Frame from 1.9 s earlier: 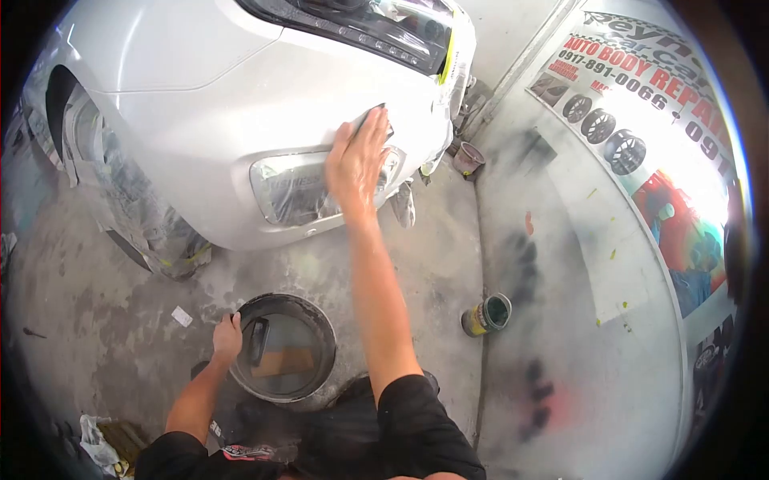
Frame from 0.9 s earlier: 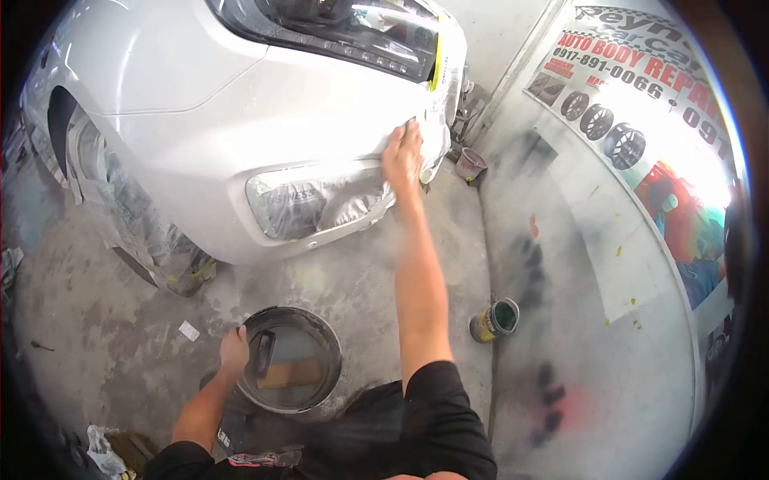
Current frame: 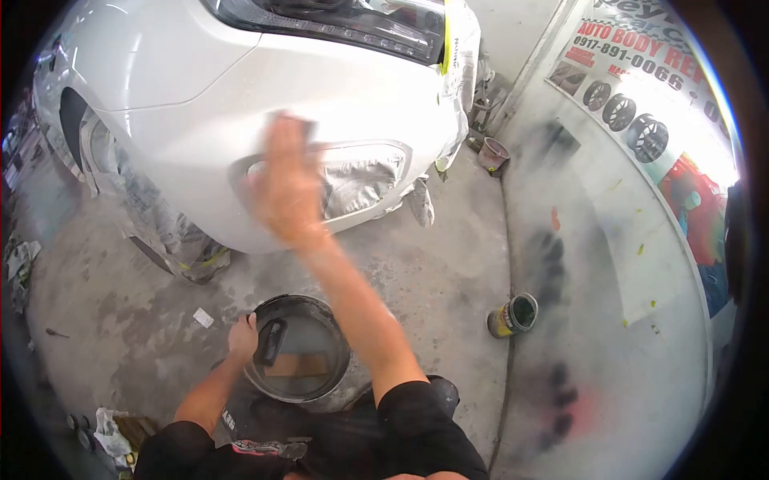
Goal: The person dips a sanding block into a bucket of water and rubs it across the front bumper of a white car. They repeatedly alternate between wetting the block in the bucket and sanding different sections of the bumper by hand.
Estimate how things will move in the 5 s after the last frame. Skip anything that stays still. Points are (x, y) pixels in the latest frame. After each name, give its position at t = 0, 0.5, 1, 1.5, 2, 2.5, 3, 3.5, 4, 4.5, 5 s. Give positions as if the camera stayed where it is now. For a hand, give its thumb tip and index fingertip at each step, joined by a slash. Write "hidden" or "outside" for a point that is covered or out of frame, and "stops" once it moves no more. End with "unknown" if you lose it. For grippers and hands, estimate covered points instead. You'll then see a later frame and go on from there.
black and yellow sanding block: (292, 130) (254, 132) (272, 123) (368, 136) (348, 133) (371, 127) (423, 112) (411, 115) (430, 112) (361, 123) (389, 119)
right hand: (289, 154)/(319, 112) (255, 178)/(245, 130) (263, 166)/(264, 121) (355, 138)/(378, 119) (322, 156)/(348, 128) (355, 130)/(391, 117) (407, 108)/(428, 103) (406, 110)/(421, 105) (421, 110)/(433, 102) (328, 150)/(361, 115) (354, 136)/(384, 111)

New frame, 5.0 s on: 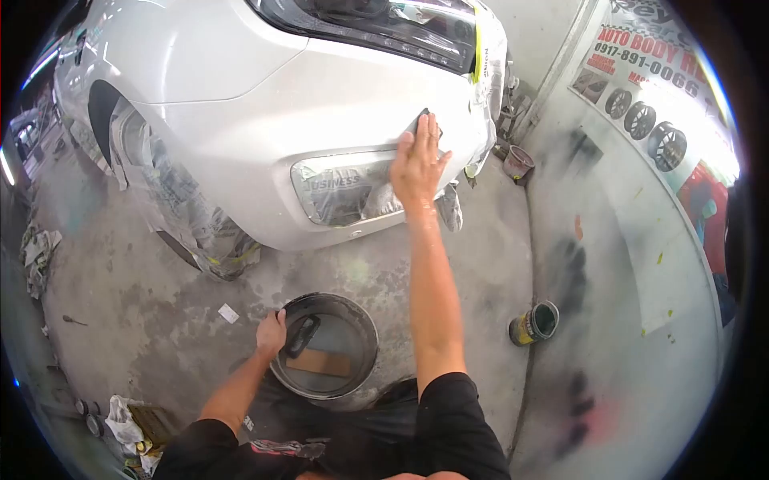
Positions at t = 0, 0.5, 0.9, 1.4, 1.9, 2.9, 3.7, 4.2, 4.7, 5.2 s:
black and yellow sanding block: (427, 125) (374, 139) (380, 141) (452, 149) (464, 147) (474, 143) (477, 148) (438, 144) (333, 145) (437, 138)
right hand: (394, 140)/(422, 117) (343, 164)/(370, 131) (347, 164)/(377, 136) (438, 151)/(458, 144) (461, 142)/(472, 137) (473, 147)/(476, 136) (471, 146)/(480, 138) (416, 160)/(436, 138) (320, 181)/(340, 140) (421, 140)/(450, 120)

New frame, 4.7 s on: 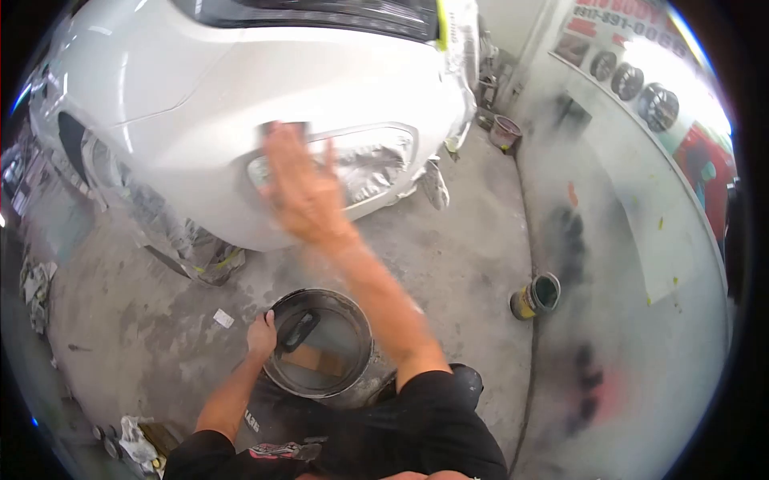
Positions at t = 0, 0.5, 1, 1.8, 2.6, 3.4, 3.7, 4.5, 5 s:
black and yellow sanding block: (284, 137) (403, 113) (378, 142) hidden (383, 111) (437, 104) (436, 98) (442, 110) (438, 102)
right hand: (276, 178)/(289, 131) (386, 118)/(415, 92) (370, 149)/(372, 119) (291, 331)/(293, 324) (348, 115)/(386, 94) (423, 102)/(441, 91) (424, 101)/(438, 88) (441, 112)/(445, 99) (432, 97)/(438, 86)

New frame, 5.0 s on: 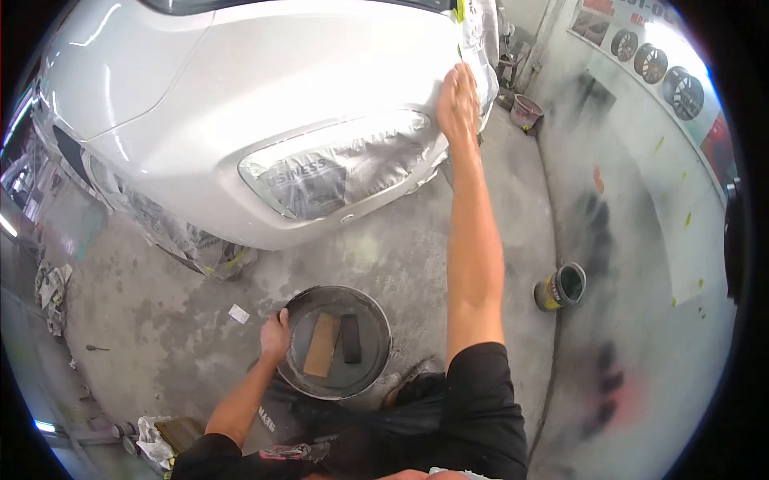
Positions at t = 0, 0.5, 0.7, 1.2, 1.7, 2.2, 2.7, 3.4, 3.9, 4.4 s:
black and yellow sanding block: (459, 79) (453, 91) (443, 91) (471, 94) (472, 105) (466, 93) (459, 76) (415, 84) (346, 87) (391, 84)
right hand: (452, 74)/(457, 62) (437, 99)/(457, 79) (424, 101)/(447, 81) (454, 92)/(470, 80) (466, 97)/(476, 89) (457, 95)/(467, 77) (444, 69)/(460, 58) (384, 100)/(415, 69) (310, 115)/(335, 70) (364, 106)/(386, 67)

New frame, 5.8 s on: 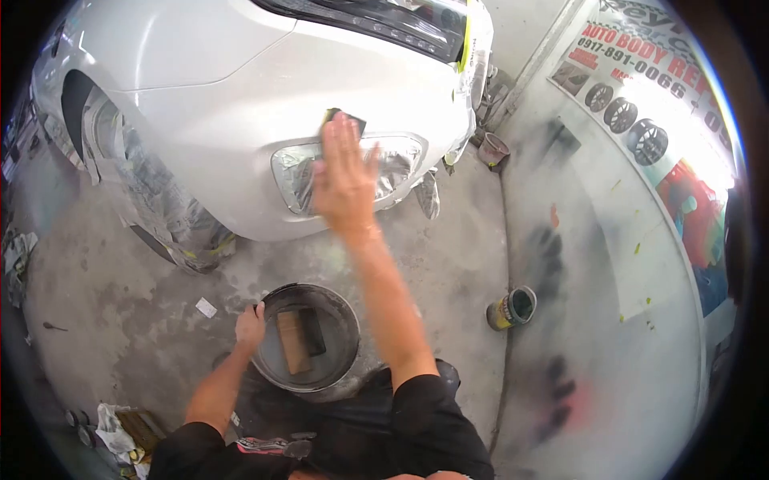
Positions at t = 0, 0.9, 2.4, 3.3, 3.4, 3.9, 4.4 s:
black and yellow sanding block: (344, 126) (396, 116) (310, 116) (368, 113) (419, 117) (418, 109) (447, 107)
right hand: (322, 162)/(331, 123) (369, 137)/(393, 109) (304, 152)/(310, 106) (341, 123)/(380, 97) (382, 111)/(418, 103) (408, 102)/(428, 97) (442, 98)/(450, 95)

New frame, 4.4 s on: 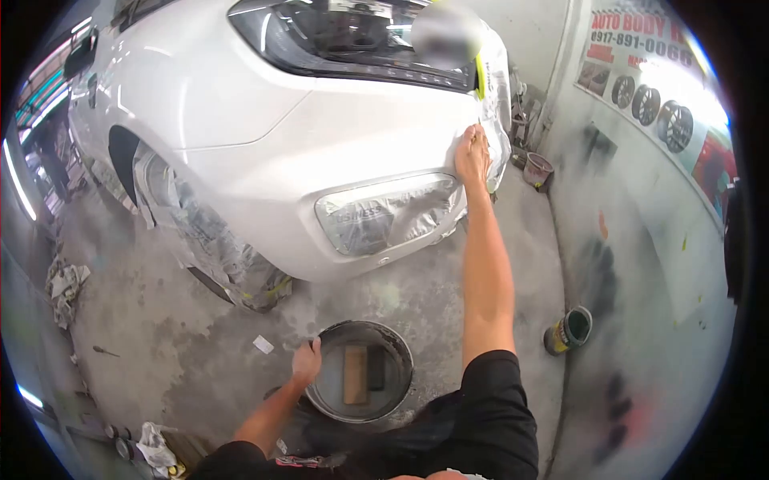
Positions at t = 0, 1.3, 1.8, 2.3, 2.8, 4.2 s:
black and yellow sanding block: (475, 137) (350, 162) (336, 159) (304, 180) (403, 159) hidden
right hand: (468, 129)/(476, 124) (339, 212)/(337, 165) (328, 204)/(329, 159) (305, 221)/(305, 176) (403, 176)/(410, 156) (335, 358)/(337, 350)

